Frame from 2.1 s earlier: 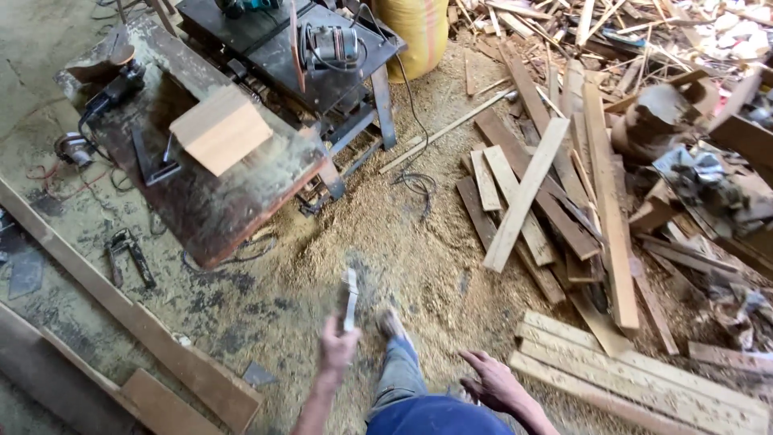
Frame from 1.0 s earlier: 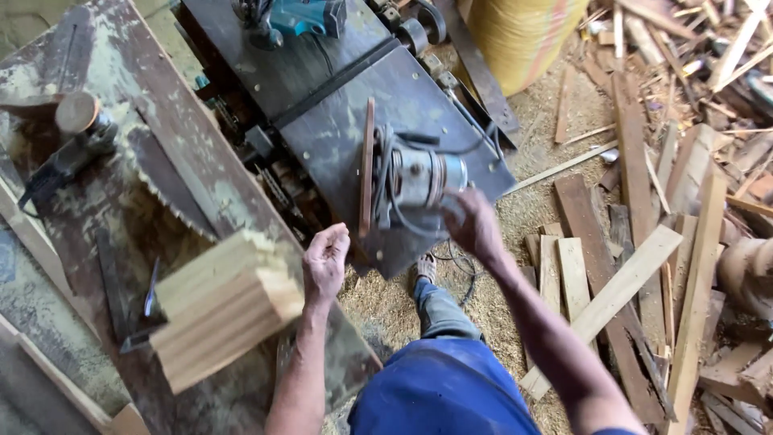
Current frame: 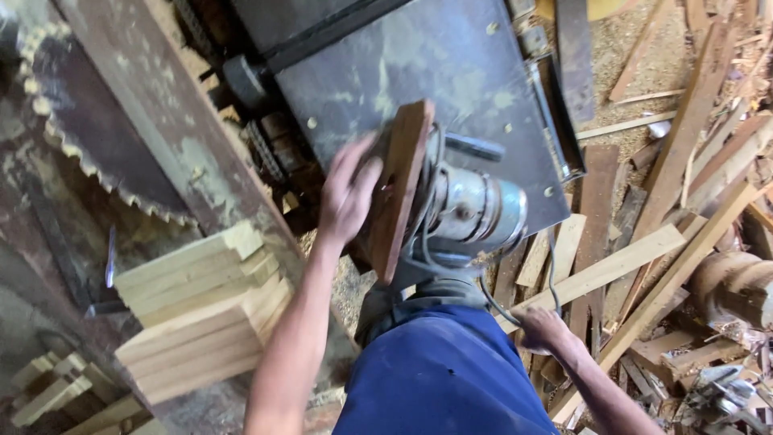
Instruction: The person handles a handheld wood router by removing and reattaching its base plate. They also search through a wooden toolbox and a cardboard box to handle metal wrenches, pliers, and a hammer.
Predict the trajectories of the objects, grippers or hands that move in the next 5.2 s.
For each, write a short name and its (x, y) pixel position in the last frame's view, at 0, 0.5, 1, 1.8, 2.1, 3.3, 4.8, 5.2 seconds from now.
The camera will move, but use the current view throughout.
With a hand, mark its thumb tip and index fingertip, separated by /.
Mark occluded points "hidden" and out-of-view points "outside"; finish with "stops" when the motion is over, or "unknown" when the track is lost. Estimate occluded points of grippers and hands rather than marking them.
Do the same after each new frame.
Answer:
wood router with brown base plate: (453, 205) (452, 208) (460, 222) (467, 179) (469, 186) (475, 198) (474, 172) (476, 182)
left hand: (371, 164)/(375, 136) (411, 100)/(416, 117) (505, 132)/(456, 138) (487, 39)/(454, 60) (490, 55)/(456, 82) (381, 70)/(386, 58) (485, 76)/(450, 75) (466, 83)/(447, 91)
right hand: (519, 337)/(509, 312) (464, 260)/(438, 253) (491, 244)/(483, 229) (414, 301)/(408, 294) (446, 378)/(429, 310) (463, 210)/(497, 149) (446, 305)/(441, 297) (430, 175)/(425, 174)

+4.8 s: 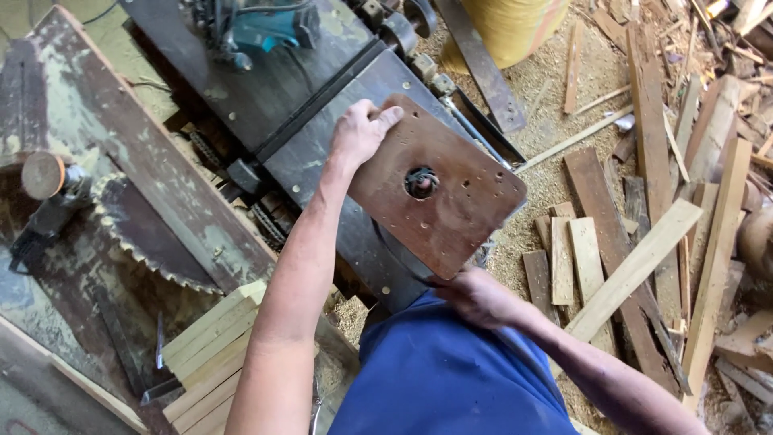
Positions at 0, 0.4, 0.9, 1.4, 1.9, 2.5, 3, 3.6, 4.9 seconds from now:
wood router with brown base plate: (429, 184) (431, 189) (430, 189) (428, 187) (410, 189) (424, 199) (426, 203) (429, 210) (407, 169)
left hand: (400, 109)/(382, 120) (384, 116)/(381, 130) (349, 160)/(357, 143) (378, 157)/(359, 133) (365, 150)/(357, 138) (365, 171)/(354, 156) (393, 255)/(403, 262) (386, 183)/(393, 183) (362, 139)/(342, 137)
right hand: (437, 296)/(432, 292) (382, 187)/(379, 188) (364, 161)/(373, 161) (628, 116)/(630, 99) (541, 222)/(557, 193) (507, 182)/(499, 140) (481, 172)/(491, 147) (480, 179)/(529, 133) (489, 197)/(496, 160)

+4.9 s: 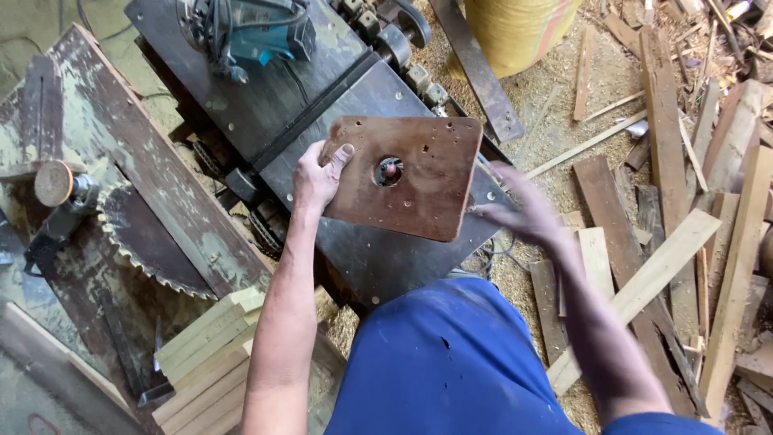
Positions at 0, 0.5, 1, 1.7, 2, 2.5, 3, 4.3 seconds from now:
wood router with brown base plate: (396, 175) (392, 170) (401, 179) (407, 176) (418, 146) (410, 206) (396, 211) (387, 193)
left hand: (352, 145)/(334, 143) (327, 169)/(333, 177) (338, 213)/(348, 227) (353, 205)/(357, 213) (351, 164)/(354, 172) (361, 173)/(377, 192) (358, 206)/(346, 183) (331, 220)/(331, 214)
right hand: (479, 203)/(485, 166) (400, 146)/(414, 141) (390, 147)/(404, 141) (413, 143)/(421, 135) (435, 141)/(441, 132) (391, 265)/(398, 260) (367, 259)/(365, 253) (370, 195)/(372, 176)

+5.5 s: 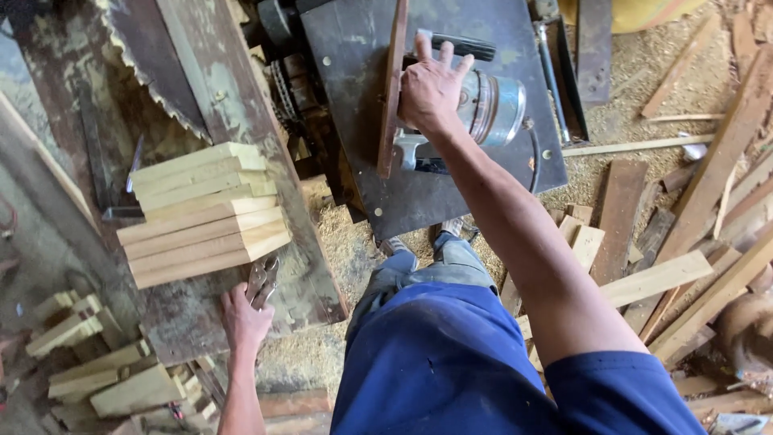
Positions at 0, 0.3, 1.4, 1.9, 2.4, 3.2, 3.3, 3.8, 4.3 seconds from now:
metal locking pliers: (261, 285) (263, 285) (338, 251) (276, 292) (248, 278) stops
left hand: (266, 304)/(246, 286) (268, 306)/(251, 292) (342, 267)/(337, 274) (268, 297)/(263, 284) (432, 191)/(490, 204) (439, 433)/(466, 423) outside/(514, 426) outside outside
right hand: (417, 101)/(409, 80) (409, 103)/(411, 86) (404, 288)/(386, 272) (462, 157)/(452, 143) (371, 303)/(366, 256) outside outside outside (331, 424)/(322, 419)

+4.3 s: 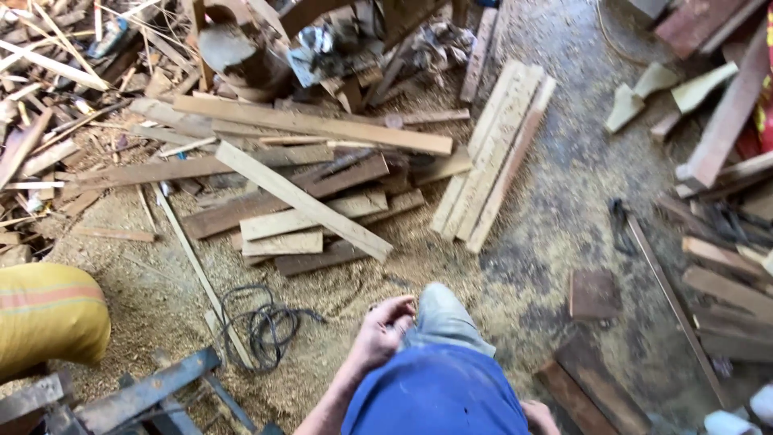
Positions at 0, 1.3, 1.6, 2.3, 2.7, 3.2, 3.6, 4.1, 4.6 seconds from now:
right hand: (511, 402)/(515, 411) outside (313, 139)/(295, 151) (218, 329)/(208, 332) (135, 376)/(127, 379) outside outside outside outside

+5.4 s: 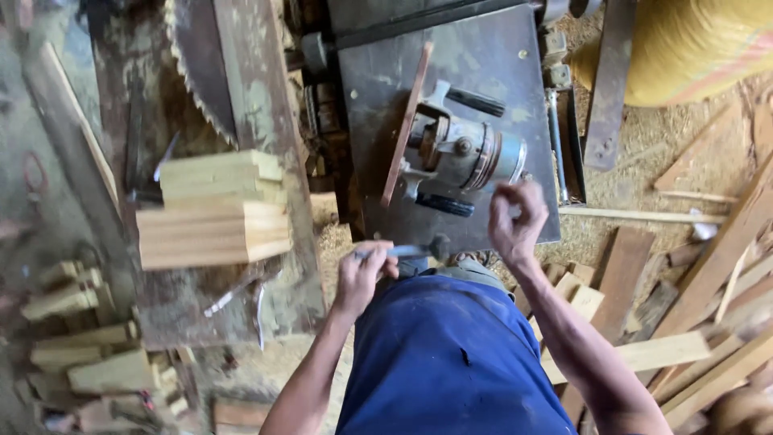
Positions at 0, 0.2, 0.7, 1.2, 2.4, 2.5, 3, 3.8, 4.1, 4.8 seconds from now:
open-end metal wrench: (405, 251) (407, 214) (405, 191) hidden hidden hidden hidden hidden hidden hidden
left hand: (387, 247)/(395, 246) (394, 225)/(394, 220) (280, 286)/(256, 269) (275, 288)/(225, 262) outside outside outside outside outside outside
right hand: (500, 187)/(495, 185) (464, 206)/(460, 203) (430, 274)/(424, 268) (273, 316)/(275, 311) outside outside (92, 416)/(100, 406) outside outside outside/(23, 420)

